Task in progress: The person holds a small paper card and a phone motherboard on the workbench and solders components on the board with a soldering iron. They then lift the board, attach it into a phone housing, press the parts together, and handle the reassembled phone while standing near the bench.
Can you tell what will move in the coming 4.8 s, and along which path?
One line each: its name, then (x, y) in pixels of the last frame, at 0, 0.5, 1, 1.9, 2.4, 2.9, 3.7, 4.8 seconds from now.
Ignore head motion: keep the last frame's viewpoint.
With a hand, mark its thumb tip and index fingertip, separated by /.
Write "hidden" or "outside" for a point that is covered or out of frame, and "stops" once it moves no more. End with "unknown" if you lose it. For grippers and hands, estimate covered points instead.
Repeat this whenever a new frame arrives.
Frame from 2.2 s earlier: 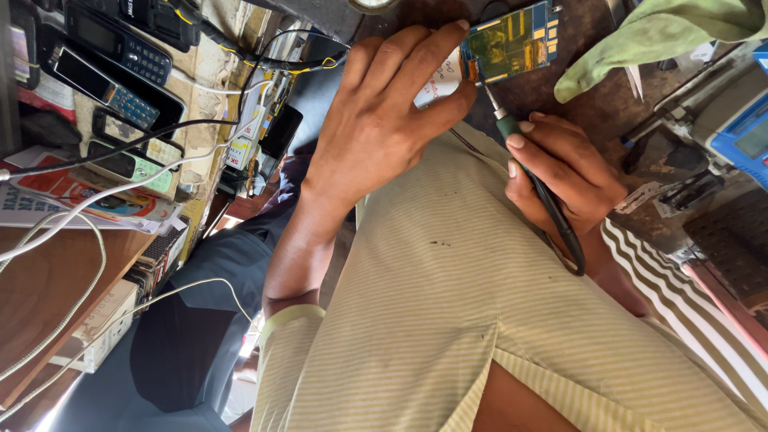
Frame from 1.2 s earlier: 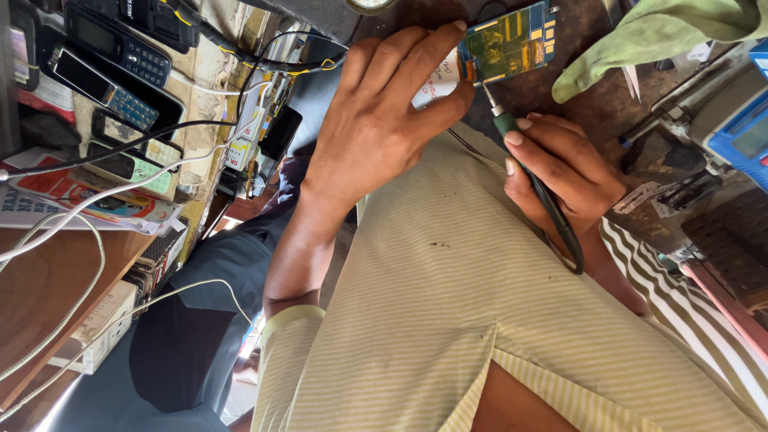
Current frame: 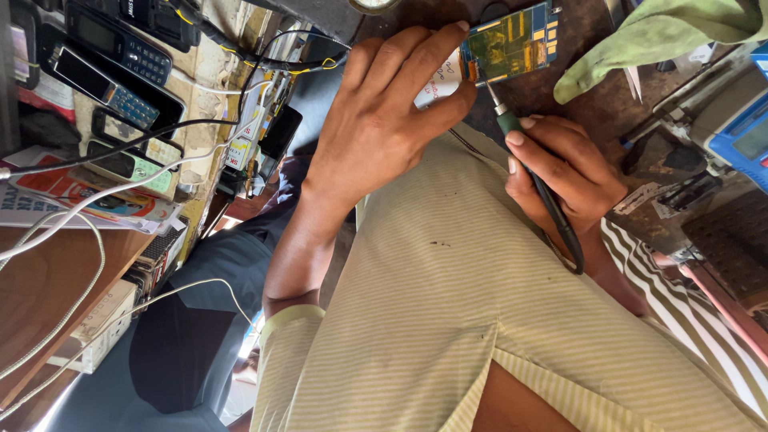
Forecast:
small card-like phone display with white labelled back: (440, 80) (440, 80) (439, 75) (438, 64) (438, 64) (445, 72) (444, 75) (437, 61)
left hand: (437, 117)/(458, 93) (437, 117)/(457, 93) (430, 112)/(466, 83) (447, 105)/(465, 86) (447, 106)/(465, 83) (449, 100)/(463, 61) (450, 99)/(459, 59) (446, 107)/(466, 88)
right hand: (508, 157)/(513, 134) (509, 156)/(514, 132) (514, 149)/(517, 123) (515, 142)/(518, 115) (514, 145)/(517, 119) (516, 146)/(518, 121) (519, 154)/(521, 129) (518, 155)/(521, 128)

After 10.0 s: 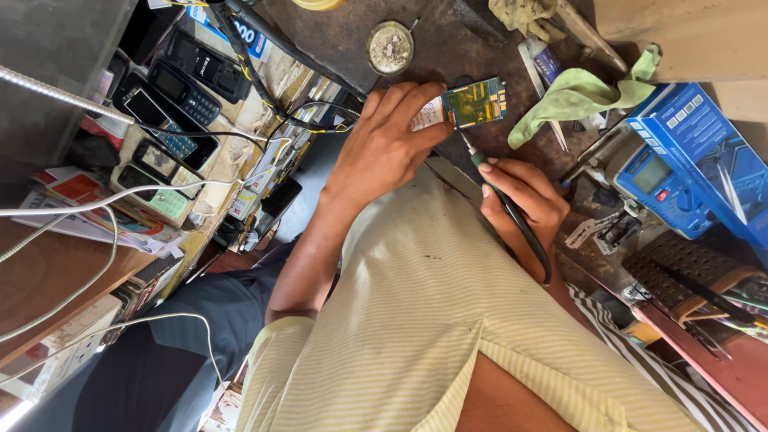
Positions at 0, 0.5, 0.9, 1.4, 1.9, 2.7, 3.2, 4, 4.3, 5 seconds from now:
right hand: (487, 188)/(487, 163) (487, 188)/(488, 163) (486, 189)/(485, 164) (486, 191)/(486, 165) (485, 188)/(484, 163) (472, 187)/(472, 170) (473, 186)/(472, 169) stops

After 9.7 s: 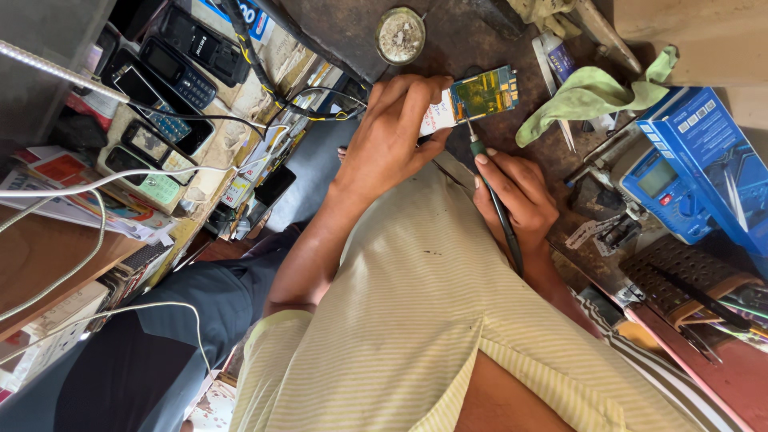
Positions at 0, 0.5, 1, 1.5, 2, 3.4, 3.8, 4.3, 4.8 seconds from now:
left hand: (441, 130)/(446, 83) (442, 130)/(447, 83) (440, 130)/(445, 85) (440, 131)/(445, 89) (440, 131)/(445, 86) (441, 131)/(444, 86) (442, 130)/(447, 85) (440, 138)/(457, 118) (438, 139)/(456, 120)

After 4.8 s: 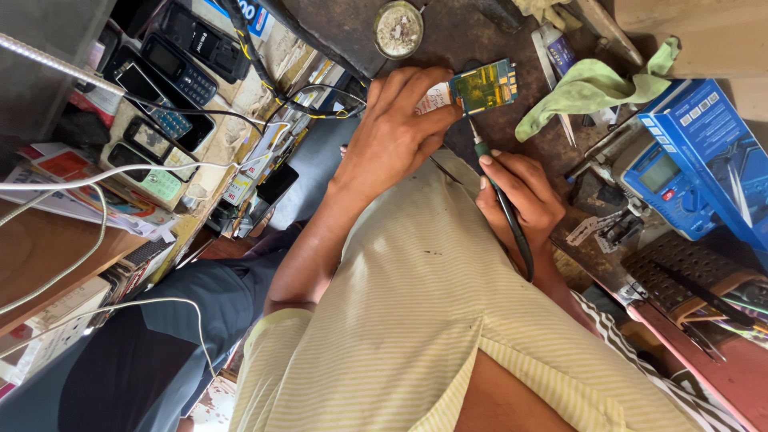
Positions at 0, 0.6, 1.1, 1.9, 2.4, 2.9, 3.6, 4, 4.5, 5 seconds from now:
green-handled soldering iron: (496, 181) (517, 183) (551, 186) hidden hidden hidden hidden hidden hidden hidden
blue-green phone motherboard: (482, 88) (479, 86) (371, 125) (194, 249) (143, 302) (126, 297) (173, 219) (210, 189) (205, 230) (226, 239)
small card-like phone display with white labelled back: (433, 100) (431, 97) (331, 166) (195, 291) (159, 341) (153, 337) (181, 278) (199, 267) (197, 265) (225, 235)
left hand: (438, 135)/(455, 115) (439, 133)/(455, 108) (354, 166)/(317, 172) (230, 276)/(172, 307) (193, 313)/(132, 370) (182, 318)/(140, 361) (231, 274)/(146, 297) (235, 280)/(168, 298) (229, 263)/(162, 281) (234, 249)/(174, 251)
right hand: (483, 179)/(487, 156) (505, 185)/(517, 163) (530, 190)/(563, 157) unknown

